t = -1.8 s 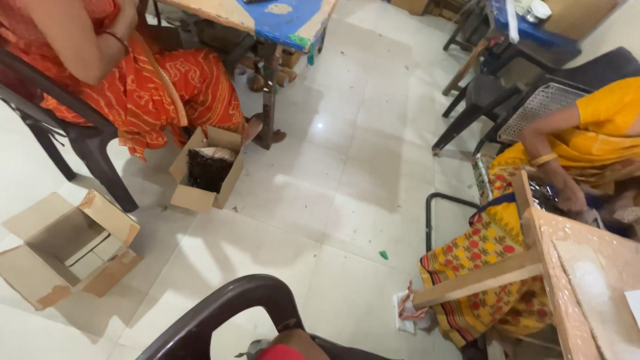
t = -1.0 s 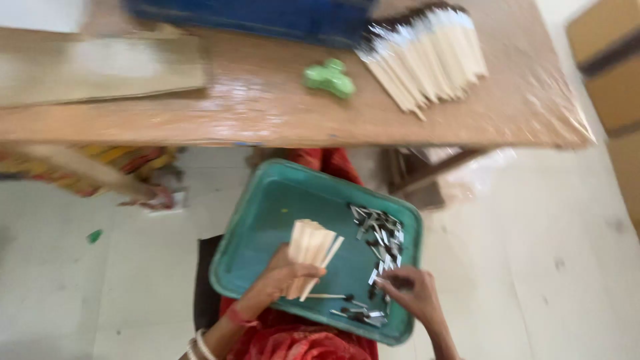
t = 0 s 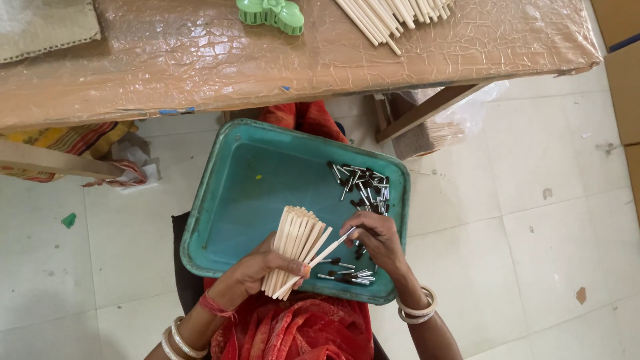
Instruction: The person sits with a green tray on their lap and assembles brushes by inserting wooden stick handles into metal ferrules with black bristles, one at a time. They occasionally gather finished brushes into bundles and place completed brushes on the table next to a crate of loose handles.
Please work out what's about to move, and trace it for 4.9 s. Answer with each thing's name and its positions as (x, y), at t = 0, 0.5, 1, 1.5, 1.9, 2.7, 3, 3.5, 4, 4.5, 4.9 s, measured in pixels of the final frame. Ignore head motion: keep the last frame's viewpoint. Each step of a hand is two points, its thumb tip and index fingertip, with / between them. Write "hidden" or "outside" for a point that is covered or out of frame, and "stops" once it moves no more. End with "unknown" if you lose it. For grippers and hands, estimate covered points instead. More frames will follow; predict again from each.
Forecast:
bundle of wooden handles: (294, 251) (281, 231) (293, 249) (306, 261) (305, 261) (283, 232) (291, 251) (304, 256) (309, 253) (280, 249) (291, 248)
black brush head with ferrule: (350, 232) (325, 208) (243, 163) stops
black brush head with ferrule: hidden hidden (368, 245) (372, 237) (369, 240) (307, 198) (246, 164) stops
black brush head with ferrule: hidden hidden hidden hidden hidden hidden (370, 238) (376, 232) (351, 235) (234, 197) (234, 197)
left hand: (308, 269)/(311, 246) (288, 244)/(280, 226) (310, 264)/(307, 251) (323, 279)/(321, 262) (320, 277)/(320, 258) (293, 245)/(281, 231) (312, 267)/(307, 255) (323, 274)/(321, 259) (308, 263)/(309, 241) (296, 256)/(293, 250) (303, 259)/(301, 254)
right hand: (349, 229)/(344, 231) (369, 237)/(363, 225) (370, 250)/(368, 245) (381, 230)/(385, 221) (376, 233)/(379, 222) (369, 232)/(370, 222) (369, 235)/(368, 229) (372, 234)/(368, 227) (347, 236)/(345, 231) (365, 195)/(365, 191) (365, 205)/(365, 199)

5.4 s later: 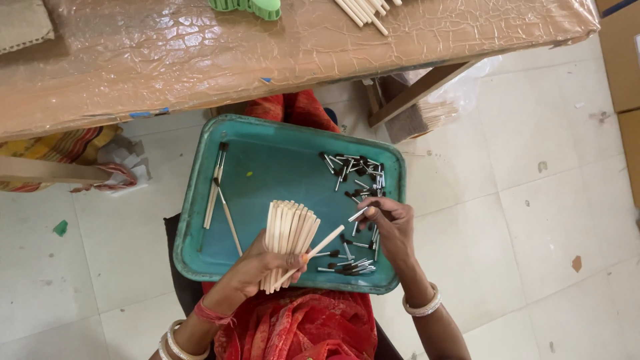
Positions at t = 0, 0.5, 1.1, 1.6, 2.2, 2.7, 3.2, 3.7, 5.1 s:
bundle of wooden handles: (287, 245) (289, 247) (271, 225) (290, 249) (291, 250) (277, 227) (284, 243) (295, 253) (288, 243)
black brush head with ferrule: (360, 213) (358, 218) (300, 189) (249, 161) stops
black brush head with ferrule: hidden hidden (338, 242) (351, 223) (351, 227) (309, 205) (246, 177) stops
black brush head with ferrule: hidden hidden hidden hidden hidden hidden (359, 234) (356, 234) (248, 168)
left hand: (306, 258)/(305, 247) (306, 259)/(305, 250) (283, 237)/(273, 219) (310, 262)/(309, 251) (309, 266)/(309, 252) (280, 238)/(270, 219) (304, 254)/(299, 244) (315, 270)/(314, 259) (299, 255)/(302, 245)
right hand: (366, 207)/(360, 206) (360, 215)/(353, 216) (338, 248)/(343, 235) (358, 215)/(354, 212) (357, 219)/(355, 216) (348, 219)/(345, 205) (357, 235)/(356, 229) (352, 230)/(350, 228) (368, 237)/(372, 239)

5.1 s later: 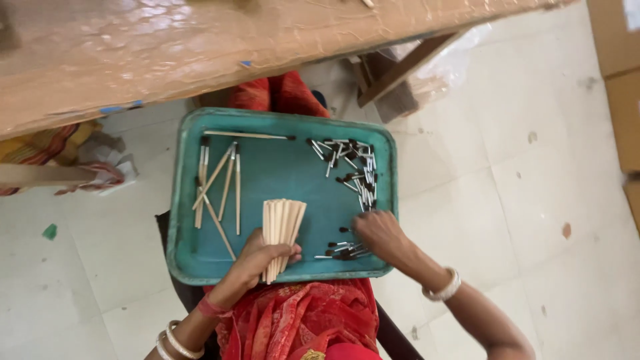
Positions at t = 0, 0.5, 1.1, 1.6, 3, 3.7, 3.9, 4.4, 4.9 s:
bundle of wooden handles: (281, 238) (284, 244) (282, 249) (281, 248) (278, 243) (280, 238) (287, 231) (262, 224) (281, 232)
black brush head with ferrule: hidden (348, 208) (340, 211) (338, 215) (242, 175) stops
black brush head with ferrule: hidden hidden hidden hidden (351, 204) (334, 221) (326, 204) (247, 162) (247, 162)
left hand: (292, 249)/(295, 239) (302, 256)/(295, 247) (300, 262)/(299, 249) (299, 262)/(298, 246) (299, 251)/(296, 246) (303, 253)/(298, 245) (282, 243)/(282, 221) (287, 237)/(285, 229) (309, 244)/(305, 237)
right hand: (361, 231)/(365, 232) (346, 217)/(345, 208) (342, 212)/(343, 202) (340, 215)/(343, 208) (352, 203)/(352, 197) (338, 217)/(343, 215) (334, 203)/(334, 196) (348, 205)/(348, 196) (352, 204)/(350, 196)

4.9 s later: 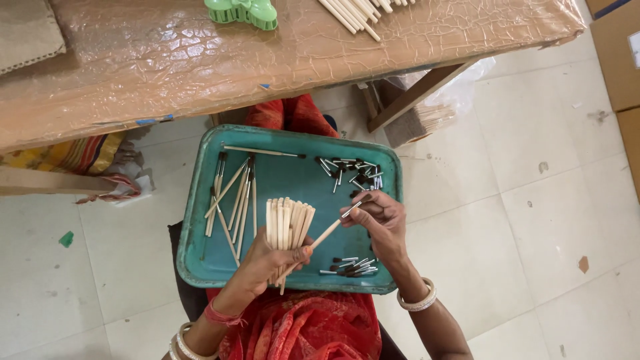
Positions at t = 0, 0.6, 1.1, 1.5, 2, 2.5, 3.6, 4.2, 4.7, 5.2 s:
bundle of wooden handles: (286, 238) (285, 237) (286, 237) (289, 228) (280, 229) (296, 242) (270, 238) (277, 241) (286, 248) (285, 247)
black brush head with ferrule: (356, 206) (351, 208) (351, 206) (342, 209) (339, 189) (339, 189) (339, 189) hidden hidden hidden
left hand: (312, 249)/(309, 243) (309, 245)/(307, 239) (309, 246)/(307, 239) (312, 243)/(307, 236) (302, 240)/(299, 224) (307, 252)/(309, 245) (290, 242)/(289, 239) (298, 249)/(297, 244) (308, 254)/(307, 251) (304, 257)/(304, 252)
right hand: (355, 211)/(353, 203) (351, 211)/(351, 204) (351, 210)/(350, 204) (342, 213)/(343, 208) (371, 231)/(364, 217) (362, 256)/(359, 253) (351, 233)/(348, 226) (351, 229)/(348, 217) (362, 208)/(359, 204) (355, 214)/(354, 207)

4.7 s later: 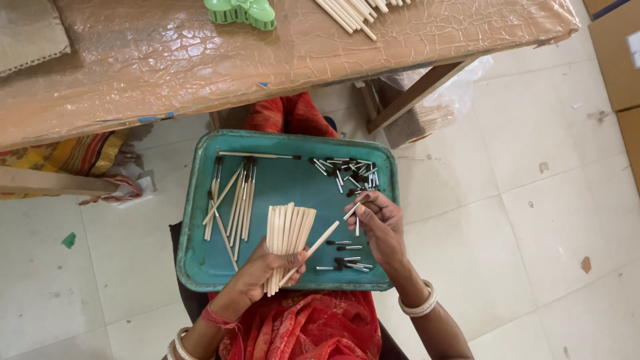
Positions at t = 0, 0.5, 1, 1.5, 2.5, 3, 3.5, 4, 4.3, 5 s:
bundle of wooden handles: (285, 247) (283, 247) (273, 231) (273, 247) (246, 227) (267, 246) (276, 252) (264, 234) (258, 244) (278, 248)
black brush head with ferrule: (354, 209) (350, 213) (315, 211) (252, 175) hidden hidden hidden hidden hidden hidden
black brush head with ferrule: hidden hidden hidden (337, 208) (286, 203) (255, 176) hidden hidden hidden hidden
black brush head with ferrule: hidden hidden hidden hidden hidden (329, 221) (332, 218) (286, 215) (247, 176) (247, 176)
left hand: (306, 253)/(305, 250) (303, 256)/(302, 252) (271, 242)/(267, 224) (295, 259)/(290, 248) (253, 234)/(241, 222) (290, 253)/(289, 249) (296, 260)/(296, 257) (261, 243)/(257, 227) (273, 246)/(273, 234) (301, 254)/(299, 254)
right hand: (360, 207)/(357, 203) (353, 213)/(352, 206) (332, 216)/(333, 203) (347, 197)/(349, 186) (337, 243)/(337, 232) (344, 217)/(339, 212) (343, 214)/(341, 211) (322, 219)/(322, 200) (330, 220)/(325, 207) (331, 207)/(329, 201)

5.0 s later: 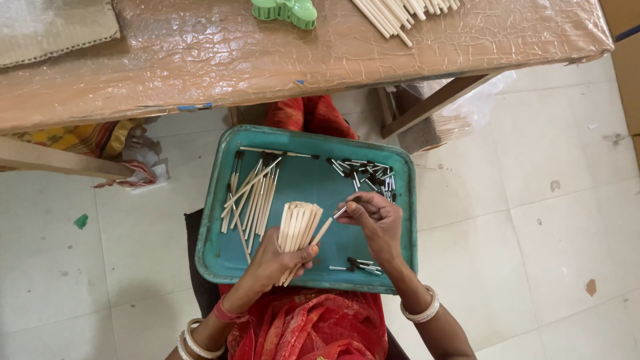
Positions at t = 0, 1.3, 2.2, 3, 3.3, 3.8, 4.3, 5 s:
bundle of wooden handles: (295, 240) (261, 210) (297, 246) (312, 248) (285, 229) (298, 249) (306, 255) (254, 211)
black brush head with ferrule: (346, 208) (297, 193) (297, 193) (297, 193) (297, 193) (297, 193) (297, 193) hidden
black brush head with ferrule: hidden (359, 256) (362, 218) (351, 226) (321, 204) (292, 161) stops
black brush head with ferrule: hidden hidden hidden hidden (367, 242) (366, 233) (362, 234) (288, 178)
left hand: (318, 248)/(315, 248) (269, 219)/(269, 205) (317, 253)/(315, 250) (306, 252)/(311, 238) (272, 241)/(274, 224) (319, 261)/(316, 258) (325, 266)/(324, 263) (268, 220)/(267, 212)
right hand: (351, 204)/(348, 198) (358, 263)/(359, 253) (371, 213)/(366, 209) (355, 223)/(356, 220) (370, 249)/(374, 244) (372, 233)/(367, 226) (368, 230)/(366, 225) (373, 242)/(372, 232)

